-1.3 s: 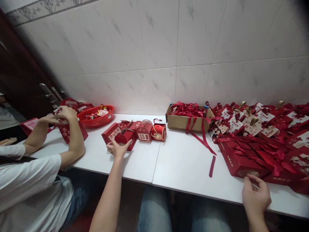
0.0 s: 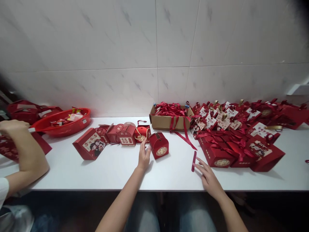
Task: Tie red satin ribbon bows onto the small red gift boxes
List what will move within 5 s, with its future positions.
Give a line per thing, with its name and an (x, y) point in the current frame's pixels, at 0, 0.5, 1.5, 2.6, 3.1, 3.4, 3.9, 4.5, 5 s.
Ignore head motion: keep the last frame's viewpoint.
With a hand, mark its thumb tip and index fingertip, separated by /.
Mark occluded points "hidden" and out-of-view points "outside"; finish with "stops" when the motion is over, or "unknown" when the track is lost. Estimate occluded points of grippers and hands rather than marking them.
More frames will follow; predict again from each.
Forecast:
small red gift box with gold emblem: (159, 145) (159, 144) (159, 145) (160, 146) (159, 146) (158, 144) (158, 145) (157, 144) (156, 139)
long red satin ribbon: (188, 140) (190, 140) (222, 165) (180, 165) (177, 153) (179, 154) (178, 152) (177, 151) (168, 143)
left hand: (150, 147)/(147, 138) (157, 151)/(149, 138) (159, 150)/(155, 139) (159, 146)/(158, 141) (160, 145)/(156, 141) (153, 135)/(155, 136) (157, 139)/(159, 140) (160, 133)/(159, 137) (152, 128)/(151, 131)
right hand: (203, 173)/(193, 163) (196, 147)/(193, 143) (249, 119)/(242, 117) (169, 138)/(168, 139) (169, 126)/(168, 126) (165, 136)/(167, 134) (162, 139)/(166, 136) (161, 135)/(164, 134) (164, 123)/(163, 126)

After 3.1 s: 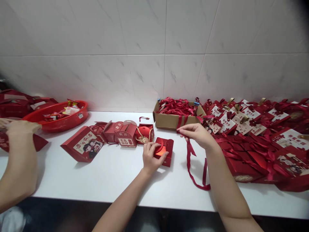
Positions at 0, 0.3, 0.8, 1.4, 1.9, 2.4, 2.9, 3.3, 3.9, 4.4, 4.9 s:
long red satin ribbon: (189, 169) (190, 168) (190, 165) (188, 163) (178, 155) (176, 153) (177, 155) (177, 156) (175, 154) (172, 145) (170, 143)
left hand: (166, 152)/(161, 147) (158, 140)/(160, 141) (162, 145)/(165, 145) (167, 138)/(165, 142) (158, 133)/(156, 136) (156, 144)/(151, 148) (152, 145)/(150, 151) (152, 140)/(151, 141) (151, 125)/(151, 130) (139, 114)/(139, 117) (129, 111)/(131, 114)
right hand: (180, 131)/(178, 131) (173, 141)/(174, 138) (170, 146)/(173, 141) (168, 141)/(171, 139) (173, 127)/(172, 131) (167, 132)/(168, 138) (162, 137)/(165, 144) (161, 137)/(162, 144) (173, 134)/(167, 130) (173, 153)/(170, 135) (173, 151)/(176, 149)

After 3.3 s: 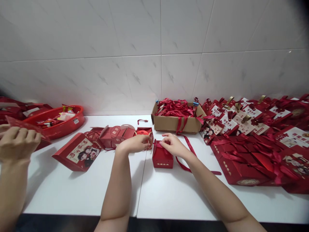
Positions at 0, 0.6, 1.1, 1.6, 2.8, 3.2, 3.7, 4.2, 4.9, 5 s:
small red gift box with gold emblem: (163, 155) (162, 155) (162, 155) (162, 155) (162, 158) (163, 170) (165, 174) (167, 172) (174, 174) (174, 174)
long red satin ribbon: (179, 162) (176, 161) (172, 151) (171, 149) (164, 148) (164, 158) (166, 165) (168, 164) (173, 164) (174, 164)
left hand: (151, 145)/(151, 146) (150, 130)/(150, 135) (136, 119)/(136, 123) (124, 117)/(126, 120) (124, 119)/(116, 115) (124, 121)/(119, 123) (149, 126)/(135, 121) (155, 132)/(146, 122) (159, 129)/(157, 129) (165, 132)/(164, 132)
right hand: (160, 142)/(162, 149) (173, 138)/(166, 134) (174, 159)/(170, 139) (174, 156)/(177, 154) (195, 145)/(188, 131) (199, 149)/(190, 136) (182, 135)/(182, 131) (197, 132)/(198, 132) (197, 132)/(199, 129) (193, 133)/(195, 130)

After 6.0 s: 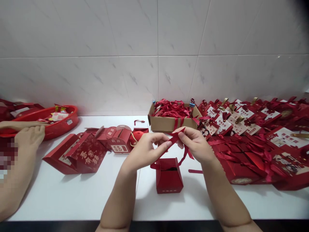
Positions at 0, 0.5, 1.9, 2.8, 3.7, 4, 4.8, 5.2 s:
small red gift box with gold emblem: (168, 176) (168, 176) (169, 181) (170, 187) (173, 193) (174, 195) (175, 200) (174, 200)
long red satin ribbon: (174, 139) (169, 144) (168, 164) (169, 173) (172, 177) (173, 180) (174, 184) (174, 185)
left hand: (172, 143)/(172, 147) (167, 141)/(168, 147) (130, 175)/(127, 169) (127, 180)/(129, 169) (163, 174)/(163, 163) (164, 176)/(161, 166) (162, 180)/(161, 186) (161, 180)/(160, 187)
right hand: (178, 134)/(173, 136) (174, 146)/(171, 150) (208, 171)/(205, 177) (220, 179)/(220, 164) (181, 172)/(175, 160) (187, 179)/(184, 174) (193, 185)/(197, 192) (199, 197)/(200, 200)

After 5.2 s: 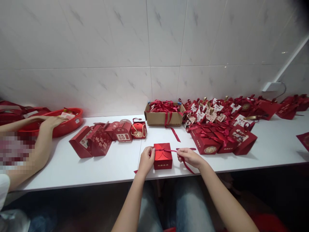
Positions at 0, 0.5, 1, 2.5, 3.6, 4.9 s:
left hand: (154, 149)/(154, 154) (155, 149)/(155, 153) (155, 150)/(156, 154) (155, 150)/(155, 151) (157, 148)/(154, 157) (163, 149)/(161, 149)
right hand: (177, 153)/(179, 157) (174, 152)/(176, 157) (174, 145)/(171, 149) (173, 150)/(171, 148) (168, 148)/(168, 151) (164, 148)/(164, 145)

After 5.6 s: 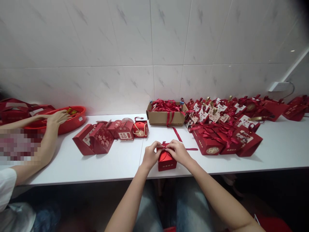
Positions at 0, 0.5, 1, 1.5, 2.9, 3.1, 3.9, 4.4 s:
long red satin ribbon: (164, 147) (165, 147) (167, 149) (167, 153) (166, 153) (166, 153) (168, 152) (169, 153)
left hand: (162, 148)/(162, 148) (162, 147)/(161, 146) (163, 152)/(164, 152) (162, 153)/(165, 153) (162, 151)/(163, 153) (163, 149)/(163, 153) (167, 154)/(159, 158) (168, 151)/(163, 157)
right hand: (166, 148)/(164, 150) (166, 147)/(165, 152) (170, 147)/(168, 147) (171, 144)/(170, 146) (169, 150)/(169, 152) (169, 147)/(167, 150) (172, 147)/(173, 151) (172, 148)/(172, 150)

